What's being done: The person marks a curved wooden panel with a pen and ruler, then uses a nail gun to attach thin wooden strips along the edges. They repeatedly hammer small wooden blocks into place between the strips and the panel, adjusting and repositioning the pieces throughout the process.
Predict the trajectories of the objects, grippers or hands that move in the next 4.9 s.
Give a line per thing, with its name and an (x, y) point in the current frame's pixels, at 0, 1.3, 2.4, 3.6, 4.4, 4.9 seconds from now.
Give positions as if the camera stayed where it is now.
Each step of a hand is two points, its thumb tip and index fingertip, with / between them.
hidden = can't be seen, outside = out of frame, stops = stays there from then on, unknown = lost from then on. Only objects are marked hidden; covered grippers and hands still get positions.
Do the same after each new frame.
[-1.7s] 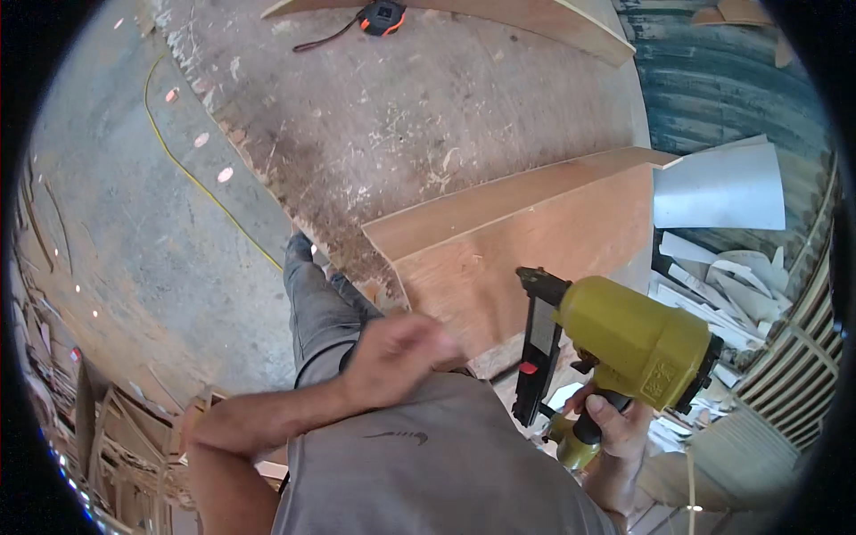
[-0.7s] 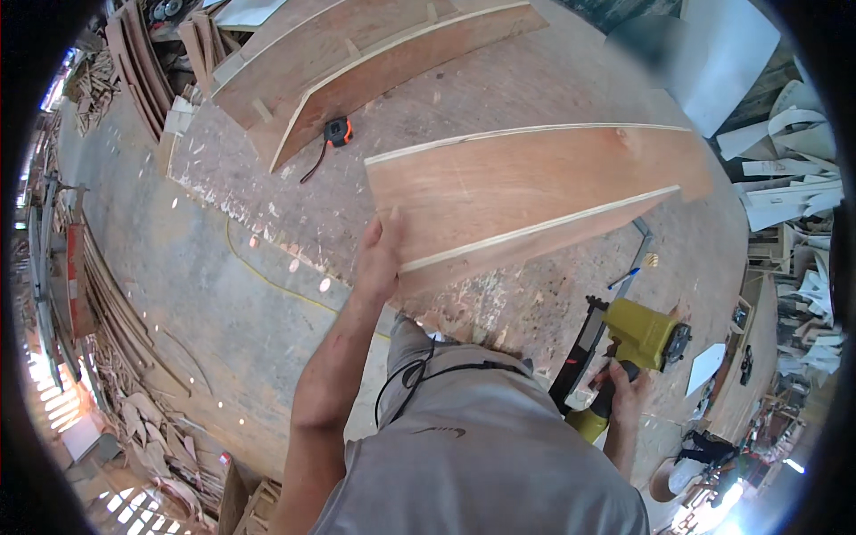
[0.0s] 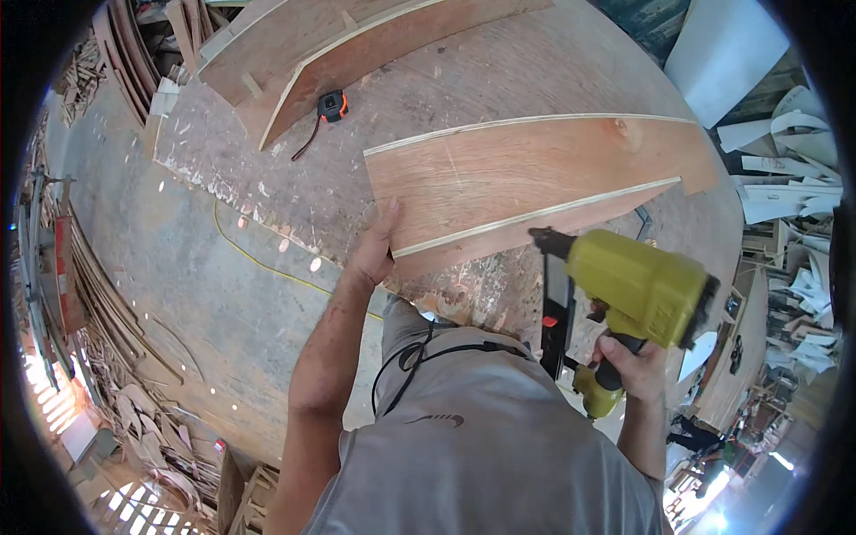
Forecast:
curved plywood panel assembly: (535, 185) (507, 169) hidden (508, 170) (495, 163) (470, 161)
yellow-green nail gun: (625, 301) (517, 227) (494, 228) (529, 219) (474, 203) (445, 200)
left hand: (395, 200)/(412, 202) (504, 275)/(498, 232) unknown
right hand: (604, 343)/(612, 312) (560, 294)/(562, 275) (557, 294)/(558, 274) (579, 276)/(583, 240) (540, 262)/(538, 232) (519, 254)/(527, 248)

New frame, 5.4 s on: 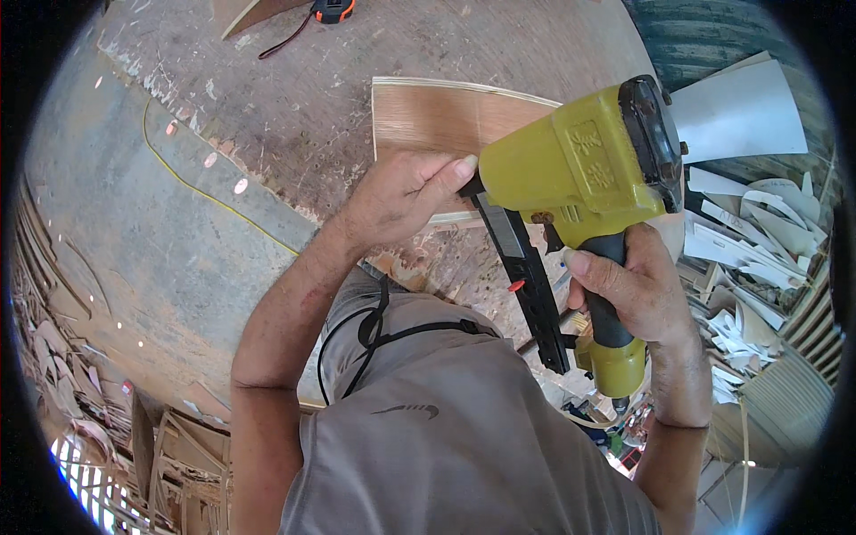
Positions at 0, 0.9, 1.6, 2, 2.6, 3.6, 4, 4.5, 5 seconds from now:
curved plywood panel assembly: (498, 123) (537, 174) (546, 160) (515, 142) (544, 170) (549, 168) (548, 170) stops
yellow-green nail gun: (575, 201) (627, 335) (573, 367) (576, 360) stops
claw hammer: hidden hidden (589, 326) (589, 326) (576, 327) (555, 286) (564, 265) (572, 276) (593, 297)
left hand: (465, 170)/(458, 184) (383, 157)/(400, 160) (353, 132)/(369, 133) (320, 144)/(333, 136) (378, 144)/(384, 144) (411, 157)/(422, 156) (408, 166)/(418, 161) (404, 164)/(413, 165) (399, 163)/(406, 164)
right hand: (572, 254)/(567, 248) (607, 342)/(599, 331) (546, 362)/(536, 354) (569, 362)/(562, 354) (561, 307)/(559, 306) (523, 252)/(534, 220) (522, 243)/(524, 214) (506, 254)/(514, 223) (502, 263)/(511, 229)

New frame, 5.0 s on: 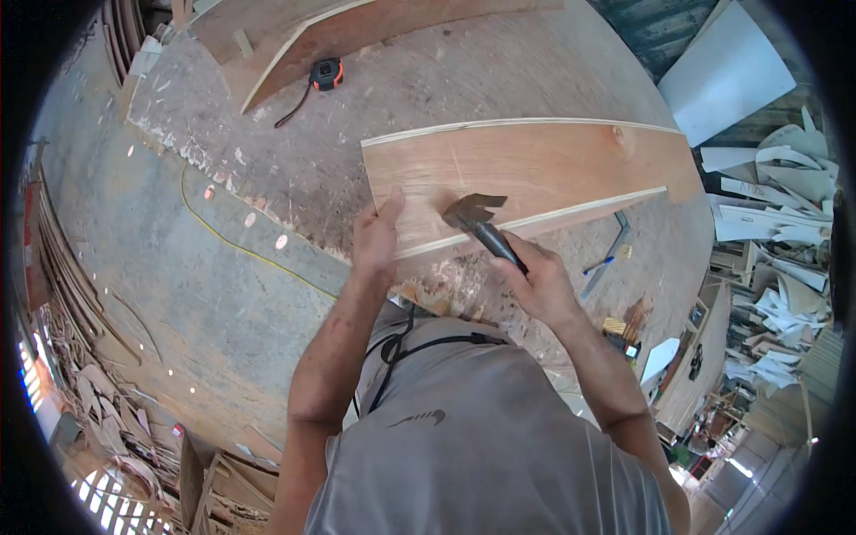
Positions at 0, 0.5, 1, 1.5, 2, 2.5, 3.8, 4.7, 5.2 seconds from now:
curved plywood panel assembly: (528, 177) (530, 173) (541, 176) (536, 181) (527, 174) (525, 177) (531, 179) (536, 171) (545, 189)
claw hammer: (488, 234) (579, 272) (626, 340) (540, 266) (457, 230) (453, 215) (446, 231) (443, 242) (648, 310)
left hand: (398, 192)/(407, 193) (387, 230)/(399, 220) (383, 208)/(403, 208) (403, 210)/(424, 209) (400, 215)/(425, 211) (400, 217)/(426, 211) (401, 214)/(424, 212) (400, 215)/(426, 213) (435, 280)/(453, 253)
right hand: (499, 262)/(503, 231) (525, 273)/(530, 253) (573, 318)/(570, 314) (542, 270)/(545, 236) (516, 264)/(521, 226) (504, 247)/(514, 213) (506, 261)/(518, 227) (501, 260)/(519, 215) (587, 289)/(585, 286)

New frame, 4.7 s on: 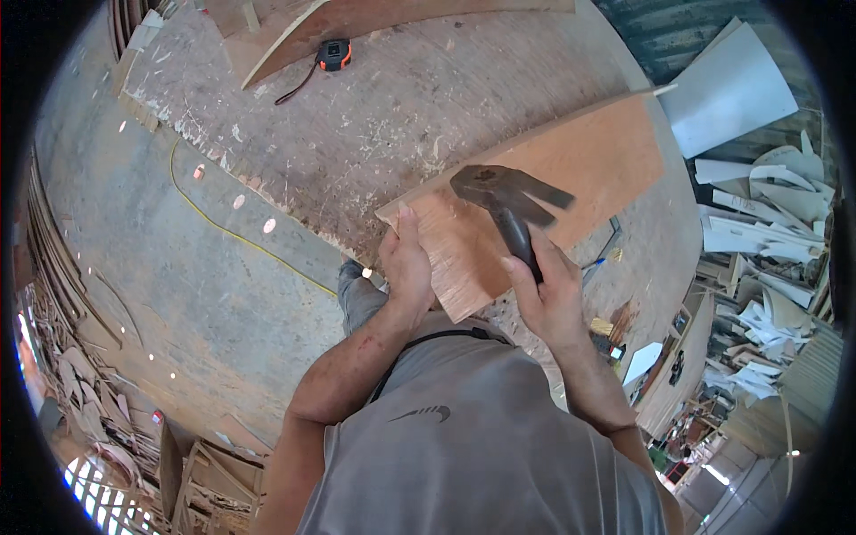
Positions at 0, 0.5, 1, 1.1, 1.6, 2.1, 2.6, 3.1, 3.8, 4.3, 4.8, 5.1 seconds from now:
curved plywood panel assembly: (542, 174) (549, 192) (543, 178) (541, 178) (540, 191) (539, 209) (541, 208) (540, 211) (535, 212) (531, 213) (524, 210) (517, 206)
claw hammer: (515, 230) (606, 304) (575, 349) (573, 351) (532, 332) (492, 288) (486, 294) (498, 294) (508, 307) (491, 290) (475, 275) (498, 288)
left hand: (403, 209)/(428, 208) (434, 276)/(455, 250) (438, 242)/(430, 236) (438, 246)/(432, 241) (525, 170)/(509, 160) (533, 170)/(519, 162) (537, 172)/(522, 166) (538, 172)/(525, 165) (536, 171)/(524, 167) (539, 169)/(530, 162) (537, 165)/(525, 152) (531, 164)/(517, 148)
right hand: (508, 259)/(528, 216) (583, 293)/(581, 290) (559, 336)/(552, 336) (557, 340)/(550, 340) (501, 340)/(504, 329) (476, 300)/(467, 291) (472, 305)/(462, 302) (483, 305)/(472, 301) (486, 311)/(479, 303) (455, 292)/(471, 291) (437, 281)/(449, 278) (461, 289)/(462, 290)

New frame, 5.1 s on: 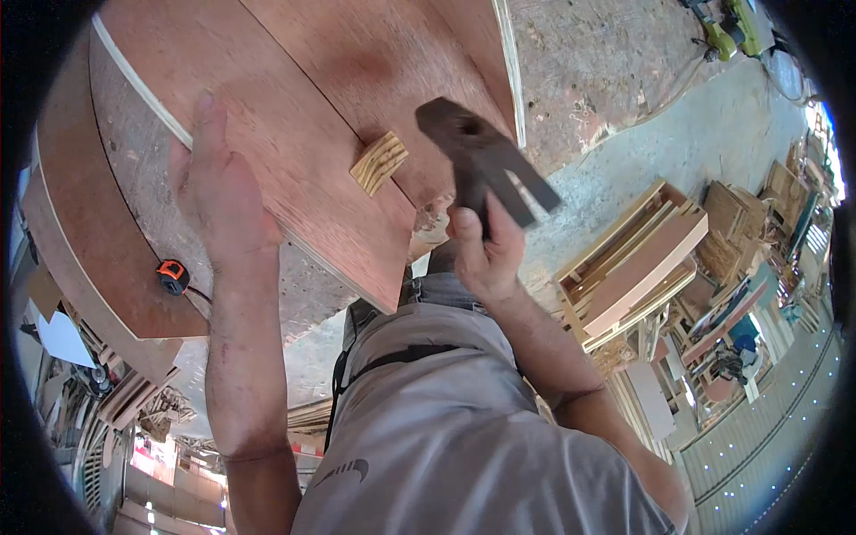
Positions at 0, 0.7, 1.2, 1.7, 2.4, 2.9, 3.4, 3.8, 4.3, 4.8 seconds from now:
curved plywood panel assembly: (328, 74) (332, 71) (329, 64) (329, 67) (313, 41) outside outside outside outside (252, 8)
claw hammer: (472, 181) (437, 188) (441, 180) (444, 187) (526, 215) (602, 232) (625, 142) (603, 47) stops
left hand: (214, 97)/(210, 94) (207, 96)/(211, 93) (210, 95)/(206, 95) (207, 99)/(207, 101) (245, 85)/(241, 72) (438, 225)/(398, 171) (390, 227)/(421, 210) (410, 207)/(446, 204) (359, 220)/(373, 181) (306, 272)/(305, 219)
right hand: (453, 211)/(460, 196) (430, 214)/(442, 185) (439, 208)/(444, 175) (447, 219)/(452, 183) (510, 225)/(512, 208) (593, 230)/(595, 236) (615, 143)/(634, 112) (397, 92)/(403, 53) (258, 144)/(239, 103) (399, 95)/(364, 74)

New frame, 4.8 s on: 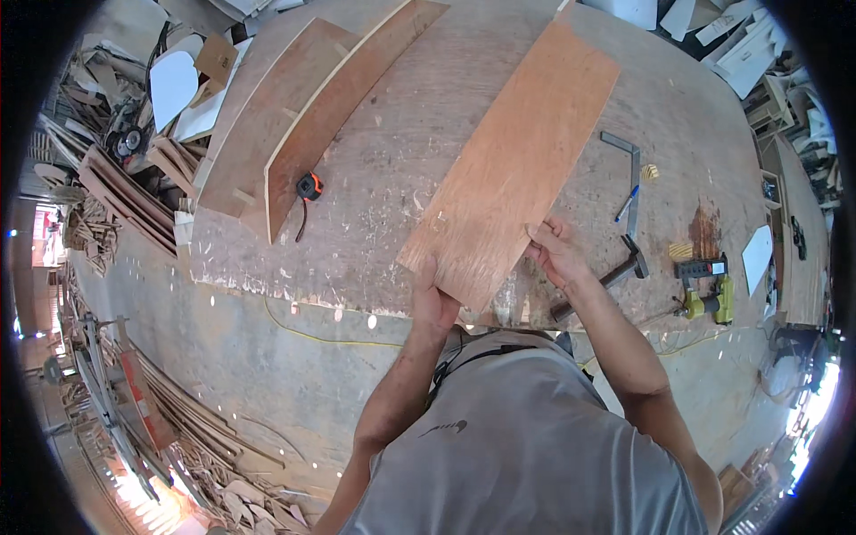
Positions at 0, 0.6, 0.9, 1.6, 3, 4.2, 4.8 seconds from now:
curved plywood panel assembly: (522, 160) (511, 145) (517, 143) (522, 165) (469, 176) (509, 170) (503, 167)
yellow-green nail gun: (706, 288) (706, 288) (703, 296) (712, 184) (559, 220) (657, 252) (656, 252)
left hand: (429, 253)/(442, 240) (409, 260)/(425, 245) (415, 255)/(426, 246) (434, 287)/(432, 285) (498, 263)/(484, 229) (420, 244)/(445, 237) (425, 246)/(436, 237)
right hand: (531, 225)/(522, 213) (691, 291)/(690, 291) (695, 301)/(688, 300) (712, 231)/(712, 201) (568, 295)/(576, 272) (653, 294)/(664, 259) (649, 288)/(654, 262)

